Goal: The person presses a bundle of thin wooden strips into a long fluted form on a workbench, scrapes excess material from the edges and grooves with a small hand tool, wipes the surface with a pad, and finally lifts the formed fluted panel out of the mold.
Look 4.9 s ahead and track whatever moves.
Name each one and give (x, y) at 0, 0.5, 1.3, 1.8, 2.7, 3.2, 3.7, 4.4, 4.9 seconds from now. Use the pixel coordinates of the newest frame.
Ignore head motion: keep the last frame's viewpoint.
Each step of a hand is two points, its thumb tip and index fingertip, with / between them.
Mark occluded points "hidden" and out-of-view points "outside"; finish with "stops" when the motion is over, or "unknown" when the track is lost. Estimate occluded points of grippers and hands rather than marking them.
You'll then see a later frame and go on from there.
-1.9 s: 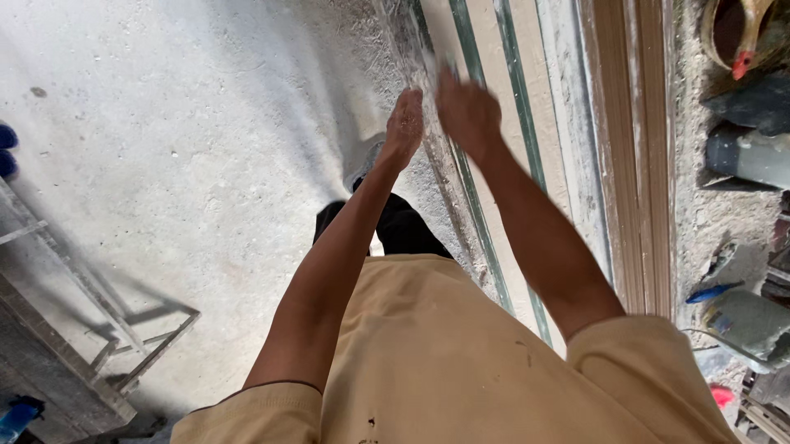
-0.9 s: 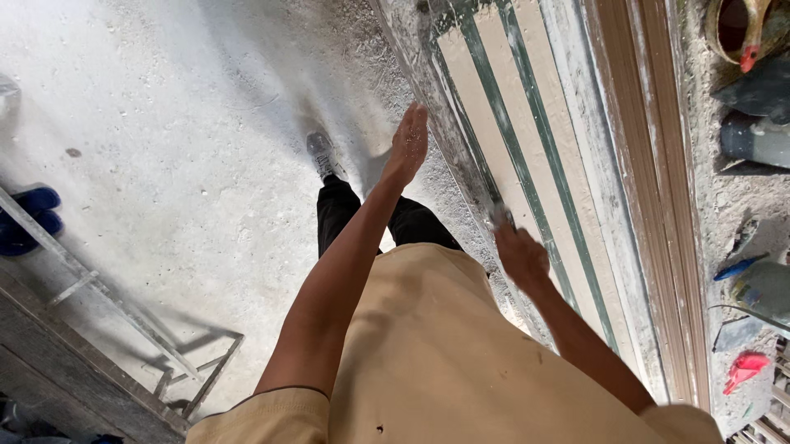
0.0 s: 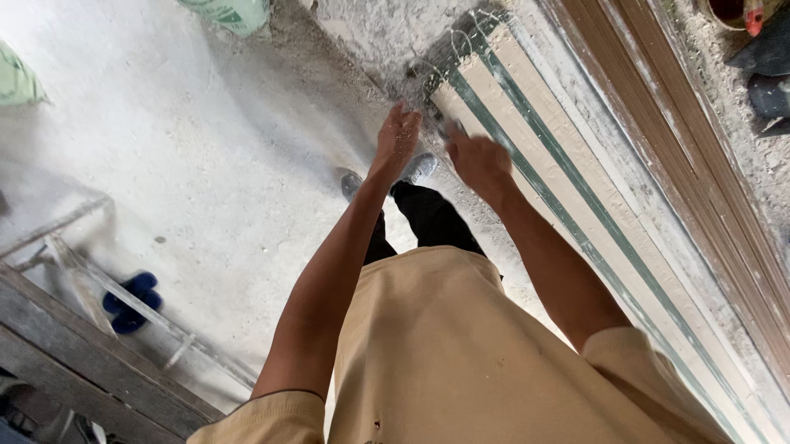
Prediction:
small scraper with red-orange handle: (449, 130) (427, 142) (419, 165) (481, 241) (530, 309) (553, 324) (592, 369) outside outside
left hand: (419, 109)/(403, 95) (416, 81)/(404, 86) (435, 111)/(422, 112) (396, 107)/(396, 90) (502, 222)/(515, 167) (483, 191)/(492, 138) (555, 203)/(549, 162) (633, 344)/(623, 332) (655, 388)/(655, 373)
right hand: (456, 154)/(459, 135) (428, 165)/(426, 135) (403, 168)/(417, 147) (466, 241)/(479, 228) (517, 305)/(528, 304) (541, 329)/(560, 328) (581, 374)/(597, 367) outside outside

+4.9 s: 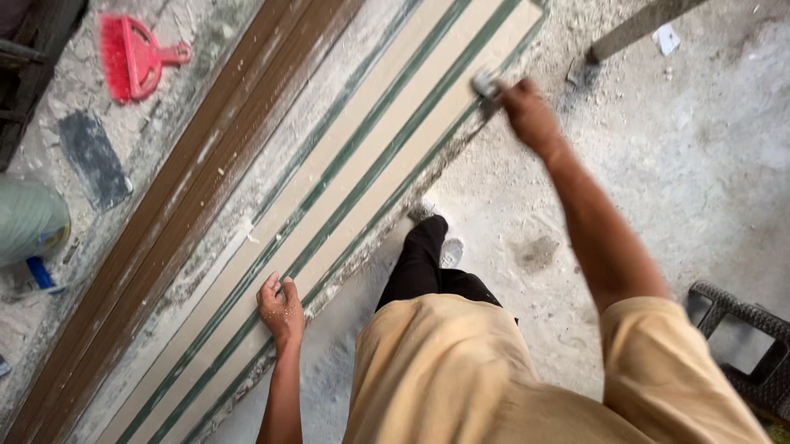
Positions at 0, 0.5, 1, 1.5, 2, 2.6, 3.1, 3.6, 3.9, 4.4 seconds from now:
small scraper with red-orange handle: (490, 88) (486, 109) outside outside (375, 32) (349, 54) (242, 184) (227, 194) (246, 167) (224, 194)
left hand: (289, 279)/(277, 273) (322, 200)/(306, 192) (371, 180)/(325, 196) (364, 162)/(312, 206) (376, 140)/(315, 183) (376, 126)/(314, 166) (365, 110)/(314, 149) (249, 246)/(205, 305) (259, 240)/(215, 297) (259, 240)/(221, 292)
right hand: (494, 107)/(481, 94) (503, 123)/(493, 106) outside outside (397, 9)/(375, 20) (364, 46)/(350, 46) (253, 178)/(251, 168) (230, 198)/(232, 184) (245, 178)/(242, 162) (226, 201)/(225, 187)

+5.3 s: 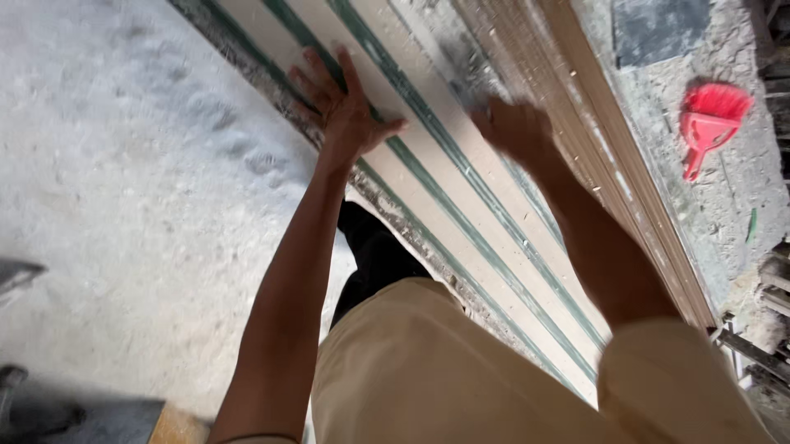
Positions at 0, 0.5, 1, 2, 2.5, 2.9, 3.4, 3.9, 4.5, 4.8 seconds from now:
small scraper with red-orange handle: (474, 104) (495, 118) (541, 189) outside outside (455, 84) (459, 96) (471, 102) (447, 45) outside
left hand: (410, 122)/(338, 46) (362, 68)/outside (370, 82)/outside (357, 61)/outside (304, 11)/outside (307, 16)/outside (315, 18)/outside (320, 20)/outside (324, 29)/outside (325, 29)/outside
right hand: (473, 114)/(484, 104) (478, 116)/(487, 112) (524, 181)/(529, 171) (389, 3)/outside outside (444, 88)/(456, 73) (440, 95)/(455, 76) (450, 101)/(469, 84) (421, 38)/(438, 30) outside

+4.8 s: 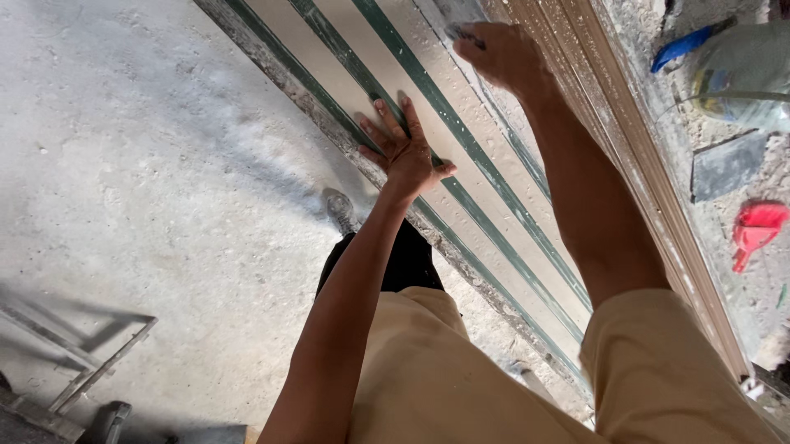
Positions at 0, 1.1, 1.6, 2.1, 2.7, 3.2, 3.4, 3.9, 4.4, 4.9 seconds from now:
small scraper with red-orange handle: (463, 35) (424, 1) (478, 85) (444, 51) (425, 25) (417, 17) outside outside outside outside
left hand: (459, 170)/(399, 103) (462, 183)/(412, 126) outside (330, 16)/outside (335, 16)/outside outside outside outside outside outside
right hand: (465, 60)/(469, 50) (423, 19)/(438, 12) (469, 97)/(482, 79) (439, 61)/(452, 59) (420, 40)/(434, 20) (404, 23)/(421, 7) outside outside outside outside

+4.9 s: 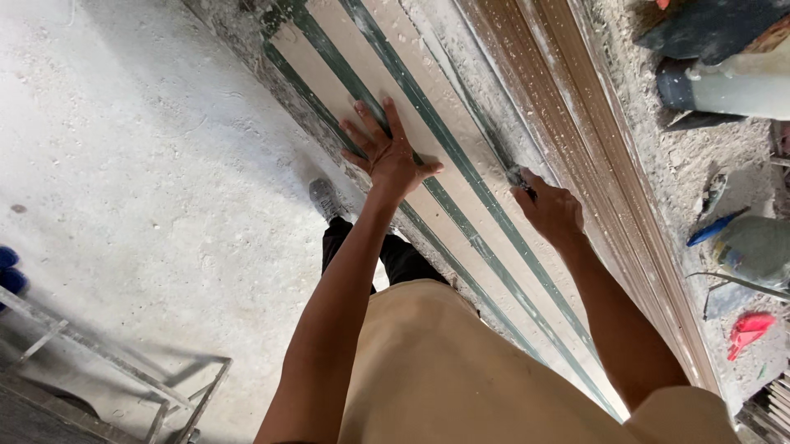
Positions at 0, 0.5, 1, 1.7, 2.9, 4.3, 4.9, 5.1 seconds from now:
small scraper with red-orange handle: (521, 180) (499, 145) (459, 82) (469, 104) (408, 21) (434, 63) (418, 102) (428, 135)
left hand: (444, 168)/(384, 100) (451, 167)/(390, 105) (445, 174)/(389, 113) (414, 119)/(394, 75) outside outside outside outside
right hand: (507, 180)/(516, 159) (486, 146)/(498, 125) (453, 100)/(464, 76) (449, 99)/(464, 77) (407, 41)/(423, 26) (424, 62)/(425, 62) (411, 107)/(420, 84) (419, 139)/(429, 119)

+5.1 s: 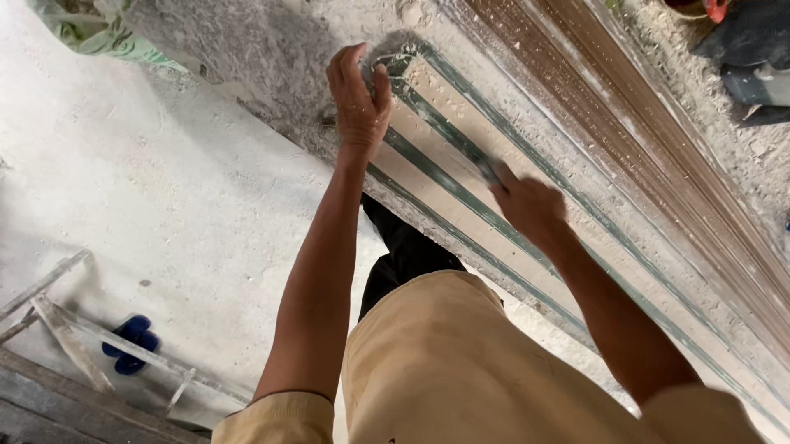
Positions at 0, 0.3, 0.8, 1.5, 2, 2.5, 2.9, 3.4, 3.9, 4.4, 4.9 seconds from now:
small scraper with red-orange handle: (492, 174) (424, 114) (450, 144) (503, 146) (435, 75) (433, 72) (600, 277) (526, 342) (635, 225) (682, 142) (676, 129)
long green fluted mold filled with plaster: (549, 241) (549, 241) (549, 241) (549, 241) (549, 241) (549, 241) (549, 241) (549, 241) (549, 241) (610, 327) (723, 405)
left hand: (380, 65)/(364, 45) (371, 83)/(357, 60) (368, 85)/(359, 61) (414, 120)/(391, 84) (423, 126)/(390, 75) (414, 125)/(384, 85) (452, 201)/(462, 174) (376, 223)/(359, 213) (471, 260)/(442, 251) (441, 259)/(424, 261) (467, 217)/(458, 217)
right hand: (485, 181)/(489, 158) (436, 139)/(441, 111) (441, 153)/(449, 125) (501, 159)/(509, 148) (450, 102)/(454, 83) (443, 97)/(451, 75) (596, 287)/(604, 278) (535, 351)/(546, 339) (678, 261)/(675, 248) (731, 190)/(744, 164) (658, 392)/(634, 387)

